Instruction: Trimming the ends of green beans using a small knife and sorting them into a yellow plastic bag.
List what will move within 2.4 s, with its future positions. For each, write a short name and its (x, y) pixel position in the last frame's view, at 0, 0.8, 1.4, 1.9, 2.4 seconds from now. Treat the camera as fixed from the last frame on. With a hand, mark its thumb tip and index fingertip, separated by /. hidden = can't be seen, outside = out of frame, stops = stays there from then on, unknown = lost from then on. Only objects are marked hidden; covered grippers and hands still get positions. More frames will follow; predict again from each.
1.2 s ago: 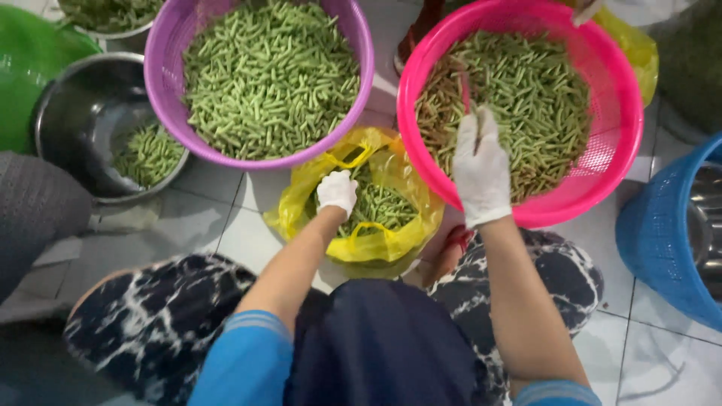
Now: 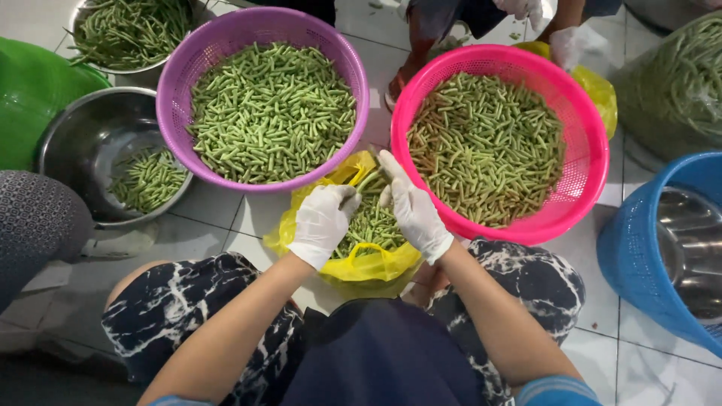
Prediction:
small knife with pink handle: (384, 171) (378, 168) (361, 187) (380, 179) (396, 172)
small bunch of green beans: (365, 182) (341, 181) (356, 200) (365, 202) (371, 207)
left hand: (361, 199)/(353, 194) (341, 188)/(348, 189) (357, 195)/(360, 195) (360, 205)/(365, 188) (370, 212)/(370, 211)
right hand: (393, 182)/(379, 159) (379, 178)/(372, 194) (369, 194)/(358, 175) (402, 159)/(418, 147) (381, 181)/(383, 187)

